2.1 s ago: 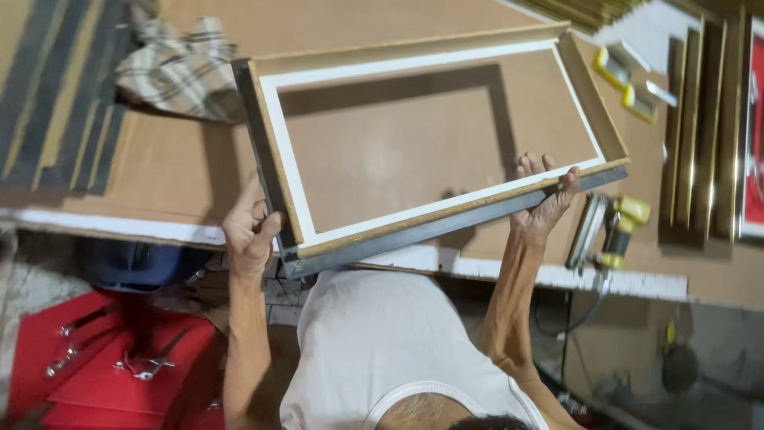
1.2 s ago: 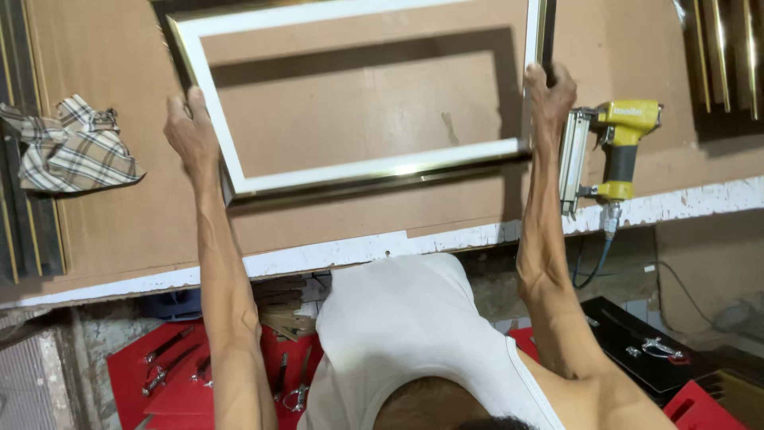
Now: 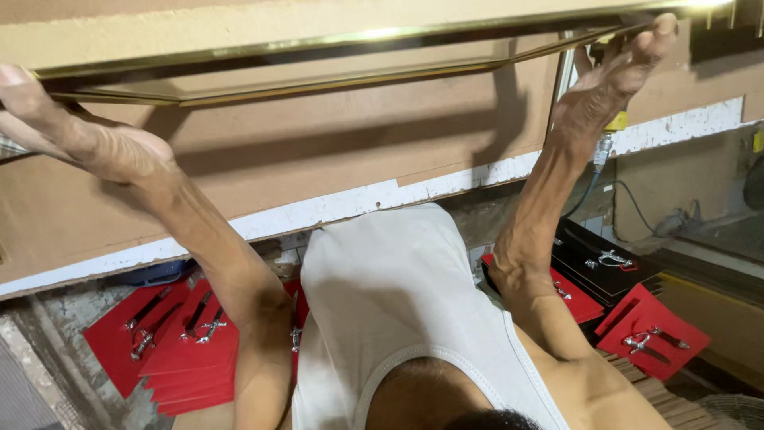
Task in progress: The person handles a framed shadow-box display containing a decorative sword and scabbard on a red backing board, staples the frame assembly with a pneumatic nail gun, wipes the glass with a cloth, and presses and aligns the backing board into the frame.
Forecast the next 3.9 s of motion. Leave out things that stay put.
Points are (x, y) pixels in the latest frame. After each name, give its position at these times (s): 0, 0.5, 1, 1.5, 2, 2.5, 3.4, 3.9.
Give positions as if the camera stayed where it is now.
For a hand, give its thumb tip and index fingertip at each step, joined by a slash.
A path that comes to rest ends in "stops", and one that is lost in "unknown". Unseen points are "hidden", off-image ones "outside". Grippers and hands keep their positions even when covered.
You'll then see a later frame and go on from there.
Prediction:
black and gold glazed shadow-box frame: (346, 60) (345, 82) (324, 65) stops
plaid cloth: (12, 146) (12, 146) (26, 104) (330, 91) (452, 72) (341, 88) (378, 76) (344, 56)
left hand: (44, 115)/outside (181, 201)/(175, 180) (9, 106)/outside (244, 140)/(244, 128) (162, 85)/(152, 55) (174, 82)/(155, 56) (179, 74)/(157, 47) (163, 80)/(158, 64)
right hand: (622, 76)/(649, 29) (566, 112)/(567, 108) (468, 59)/(472, 29) (372, 84)/(366, 84) (419, 117)/(422, 67) (325, 145)/(319, 96) (366, 128)/(356, 83) (328, 92)/(322, 40)

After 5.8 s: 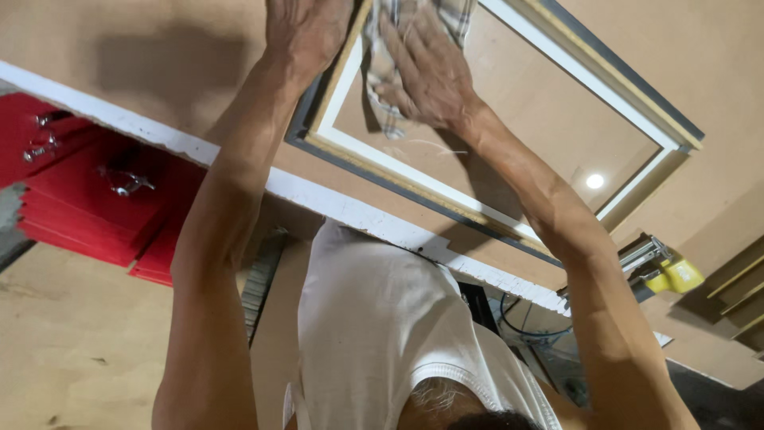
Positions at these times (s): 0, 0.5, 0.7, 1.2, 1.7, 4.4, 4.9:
plaid cloth: (412, 54) (520, 191) (449, 149) (578, 192) (394, 62) outside outside
right hand: (372, 90)/(380, 23) (512, 212)/(473, 200) (443, 196)/(418, 168) (520, 161)/(574, 137) (347, 97)/(394, 32) (580, 230)/(573, 225) unknown

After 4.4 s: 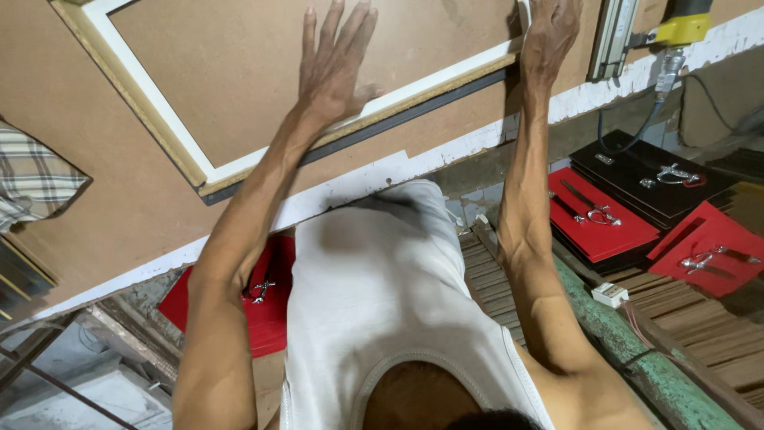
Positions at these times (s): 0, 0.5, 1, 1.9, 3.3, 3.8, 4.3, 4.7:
left hand: (387, 91)/(376, 6) (386, 54)/outside (413, 47)/outside (411, 48)/outside unknown

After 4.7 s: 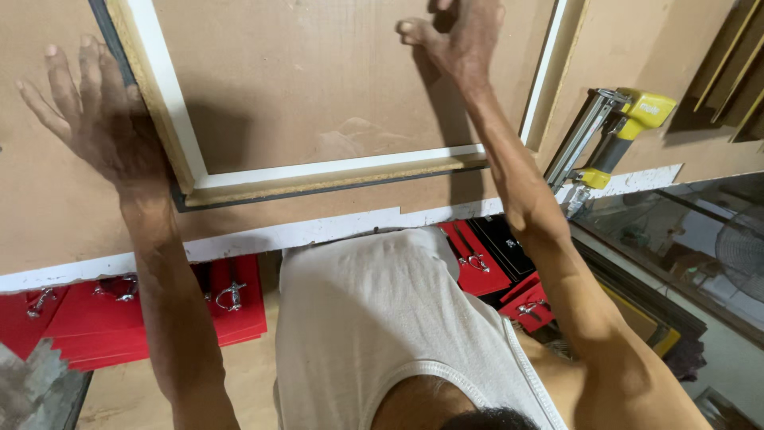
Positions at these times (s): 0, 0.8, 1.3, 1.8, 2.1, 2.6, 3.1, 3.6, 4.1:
left hand: (150, 86)/(111, 53) (124, 76)/(110, 38) (133, 79)/(111, 41) (132, 79)/(111, 39) (148, 79)/(124, 45) (171, 94)/(140, 56) (172, 93)/(148, 58) (177, 95)/(151, 62) (160, 97)/(132, 60)
right hand: (410, 17)/(442, 1) (365, 46)/(402, 25) (367, 52)/(405, 18) (389, 28)/(417, 0) (363, 107)/(348, 32) (329, 119)/(328, 20) (328, 131)/(330, 29) (331, 131)/(324, 32) (309, 113)/(310, 28)

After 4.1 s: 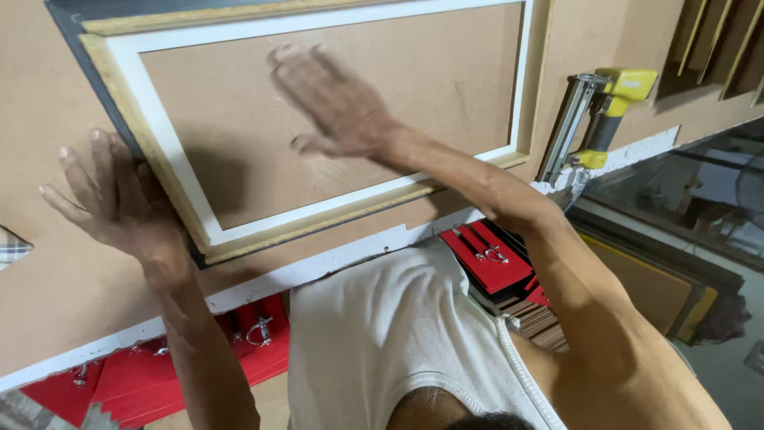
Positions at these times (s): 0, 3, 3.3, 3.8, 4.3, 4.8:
right hand: (302, 153)/(289, 74) (306, 164)/(281, 102) (288, 147)/(283, 80) (263, 159)/(267, 81) (239, 180)/(250, 96) (251, 155)/(253, 67)

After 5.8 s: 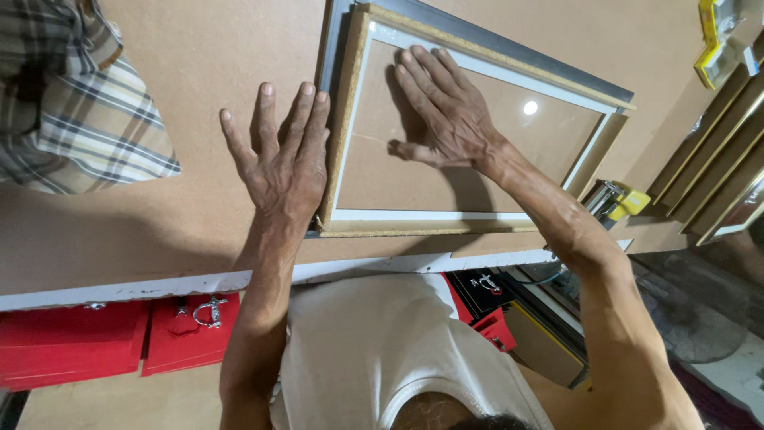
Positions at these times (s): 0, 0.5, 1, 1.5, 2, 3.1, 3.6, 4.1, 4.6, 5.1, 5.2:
left hand: (323, 134)/(320, 99) (317, 127)/(314, 97) (259, 112)/(244, 79) (254, 107)/(237, 68) (265, 97)/(267, 68) (462, 154)/(471, 121) (460, 176)/(473, 148) (477, 193)/(497, 161) (497, 130)/(513, 90) (530, 141)/(551, 99) (505, 128)/(519, 83)
right hand: (398, 148)/(408, 68) (372, 161)/(385, 61) (418, 145)/(443, 77) (510, 138)/(556, 115) (437, 189)/(447, 137) (519, 182)/(557, 168) (518, 183)/(555, 167) (517, 181)/(552, 170) (517, 179)/(551, 166) (531, 174)/(557, 160) (538, 174)/(554, 159)

